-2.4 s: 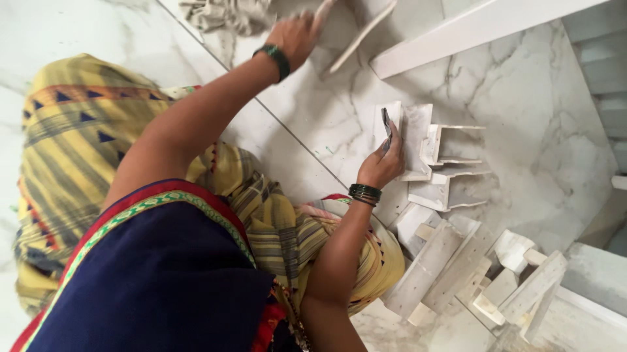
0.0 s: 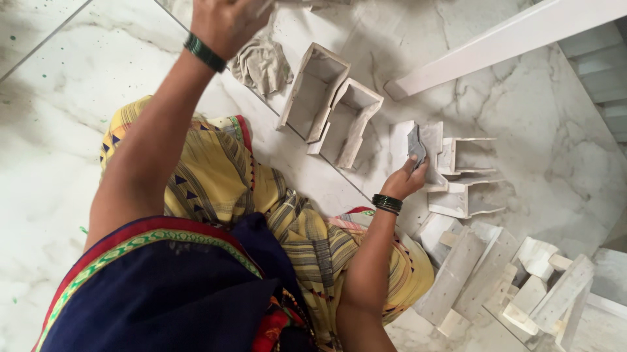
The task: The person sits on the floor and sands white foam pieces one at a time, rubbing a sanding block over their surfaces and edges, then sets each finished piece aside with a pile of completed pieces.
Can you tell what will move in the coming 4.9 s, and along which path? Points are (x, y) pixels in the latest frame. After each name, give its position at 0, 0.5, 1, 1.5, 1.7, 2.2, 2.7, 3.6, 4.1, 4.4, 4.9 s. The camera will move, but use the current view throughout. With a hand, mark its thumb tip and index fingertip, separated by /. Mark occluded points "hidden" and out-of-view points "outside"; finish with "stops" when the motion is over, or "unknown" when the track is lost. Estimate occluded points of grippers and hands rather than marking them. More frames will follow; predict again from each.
grey sanding pad: (416, 145) (415, 144) (413, 142) (373, 160) (328, 192) (301, 176) (288, 154) (315, 110) (346, 92) (305, 101) (297, 107)
white notched foam holder, smudged side: (289, 4) (284, 34) (244, 64) (334, 101) (355, 144) (330, 130) (319, 115) (305, 101) (310, 103) (316, 99) (315, 96)
left hand: (260, 16)/(263, 9) (247, 60)/(248, 58) (248, 90)/(235, 92) (291, 134)/(307, 131) (308, 164)/(317, 168) (280, 135)/(292, 150) (272, 108)/(282, 129) (284, 136)/(251, 70) (292, 137)/(268, 65) (286, 133)/(265, 54) (285, 129)/(265, 52)
right hand: (417, 157)/(426, 153) (416, 156)/(425, 152) (413, 153)/(423, 148) (364, 182)/(371, 161) (334, 205)/(327, 176) (315, 190)/(298, 165) (305, 171)/(283, 147) (328, 125)/(317, 96) (347, 112)/(336, 80) (320, 125)/(296, 96) (308, 121)/(292, 98)

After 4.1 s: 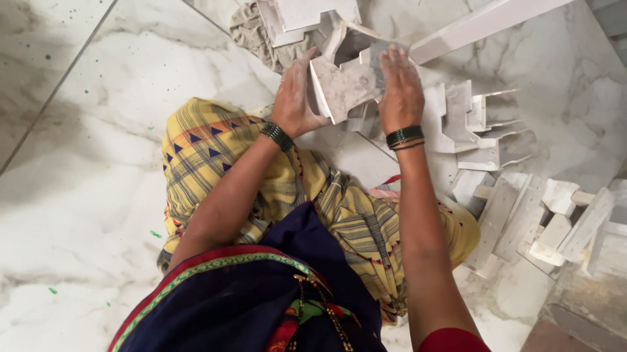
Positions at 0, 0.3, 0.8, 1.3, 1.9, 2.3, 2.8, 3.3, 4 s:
grey sanding pad: (386, 65) (346, 79) (339, 86) (331, 67) (328, 59) (402, 75) (398, 69) (401, 79) (339, 97)
left hand: (338, 116)/(311, 48) (331, 113)/(310, 38) (328, 110)/(308, 36) (330, 104)/(310, 34) (326, 103)/(310, 33) (322, 109)/(312, 40) (326, 108)/(312, 40) (328, 109)/(318, 40) (326, 90)/(318, 39)
right hand: (387, 84)/(375, 53) (361, 101)/(339, 75) (349, 98)/(335, 78) (332, 86)/(315, 58) (328, 81)/(314, 51) (392, 98)/(386, 63) (392, 94)/(382, 57) (390, 102)/(386, 67) (333, 117)/(319, 90)

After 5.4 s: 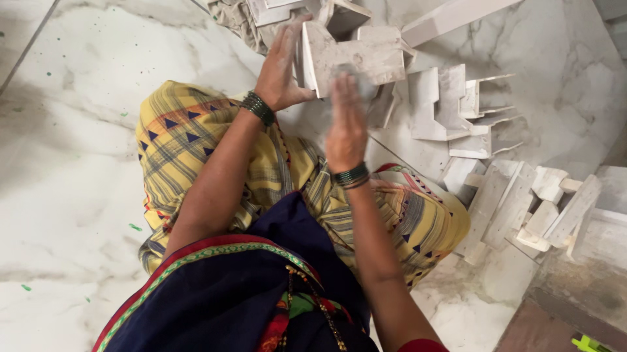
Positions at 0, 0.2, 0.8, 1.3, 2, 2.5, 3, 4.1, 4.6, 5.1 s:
grey sanding pad: (347, 86) (358, 94) (403, 86) (368, 90) (320, 118) (315, 87) (373, 52) (413, 78) (402, 78) (399, 75)
left hand: (319, 92)/(306, 16) (321, 94)/(307, 18) (323, 95)/(304, 15) (321, 97)/(304, 14) (325, 95)/(302, 15) (309, 68)/(303, 14) (320, 97)/(307, 16) (328, 90)/(303, 10) stops
right hand: (352, 115)/(345, 80) (363, 112)/(355, 78) (391, 115)/(395, 75) (373, 121)/(375, 83) (325, 144)/(311, 113) (317, 106)/(303, 78) (388, 85)/(377, 46) (404, 112)/(414, 77) (394, 107)/(393, 67) (401, 108)/(397, 66)

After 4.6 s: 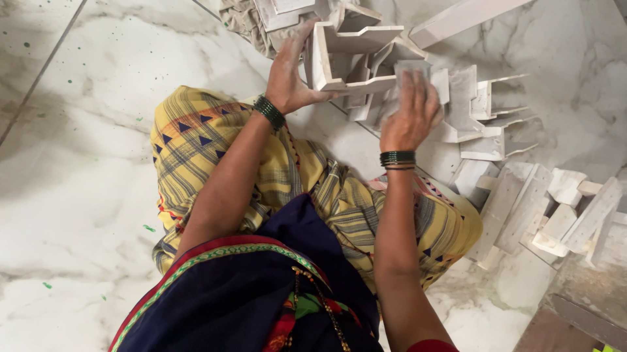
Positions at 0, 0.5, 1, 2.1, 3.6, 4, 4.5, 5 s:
grey sanding pad: (412, 80) (409, 77) (342, 101) (340, 56) (410, 50) (412, 54) (422, 65) (369, 74)
white notched foam holder, smudged side: (358, 59) (356, 56) (358, 57) (365, 69) (366, 80) (365, 78) (369, 79) (366, 73)
left hand: (335, 95)/(314, 20) (336, 97)/(313, 17) (332, 96)/(314, 15) (336, 94)/(326, 38) (344, 106)/(348, 52) (345, 106)/(347, 48) (343, 105)/(346, 46) (346, 109)/(340, 37)
right hand: (404, 110)/(403, 69) (411, 110)/(407, 68) (343, 115)/(352, 92) (335, 78)/(329, 48) (406, 65)/(416, 43) (413, 90)/(407, 53) (418, 90)/(427, 59) (373, 80)/(375, 76)

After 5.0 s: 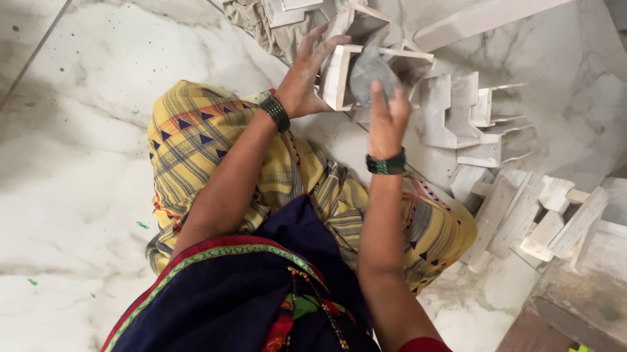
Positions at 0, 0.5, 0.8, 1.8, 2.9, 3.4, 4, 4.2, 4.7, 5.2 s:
grey sanding pad: (372, 76) (384, 91) (442, 88) (342, 86) (386, 42) (379, 29) (382, 28) (354, 29) (347, 89) (371, 63)
white notched foam holder, smudged side: (370, 76) (372, 66) (373, 45) (380, 59) (379, 64) (375, 65) (380, 68) (379, 65) (378, 57) (373, 57)
left hand: (348, 111)/(346, 39) (343, 82)/(321, 23) (347, 97)/(328, 22) (352, 105)/(325, 20) (343, 114)/(330, 39) (343, 112)/(331, 35) (343, 116)/(337, 38) (342, 116)/(335, 36) (347, 106)/(336, 31) (340, 107)/(333, 24)
right hand: (376, 83)/(378, 79) (393, 113)/(396, 99) (438, 113)/(445, 87) (344, 115)/(330, 90) (404, 74)/(385, 38) (401, 66)/(380, 33) (390, 57)/(381, 22) (366, 47)/(363, 17) (365, 115)/(339, 94) (381, 92)/(364, 65)

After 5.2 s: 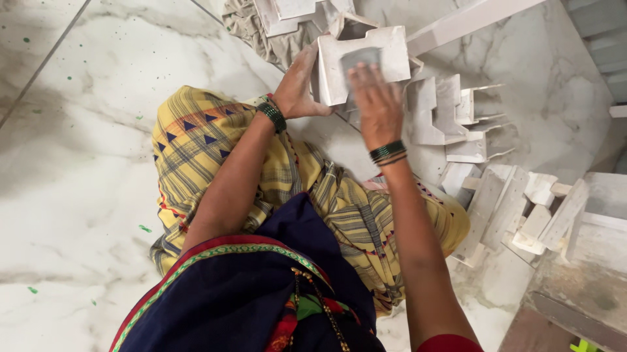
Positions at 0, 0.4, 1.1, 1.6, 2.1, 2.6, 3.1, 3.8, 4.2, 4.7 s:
grey sanding pad: (362, 68) (402, 72) (453, 66) (427, 85) (364, 86) (359, 96) (396, 96) (362, 112) (378, 111) (369, 112)
white notched foam holder, smudged side: (362, 63) (367, 64) (387, 65) (368, 50) (356, 57) (363, 64) (371, 76) stops
left hand: (334, 110)/(325, 34) (341, 114)/(321, 33) (337, 108)/(344, 37) (343, 95)/(313, 14) (332, 100)/(319, 23) (339, 96)/(327, 25) (345, 99)/(346, 38) (344, 100)/(349, 42) (339, 97)/(355, 46) (338, 97)/(354, 44)
right hand: (372, 94)/(355, 69) (411, 105)/(398, 71) (456, 81)/(459, 69) (431, 89)/(442, 65) (371, 106)/(370, 79) (373, 118)/(354, 98) (389, 103)/(376, 86) (360, 129)/(348, 101) (372, 116)/(357, 102) (369, 125)/(353, 106)

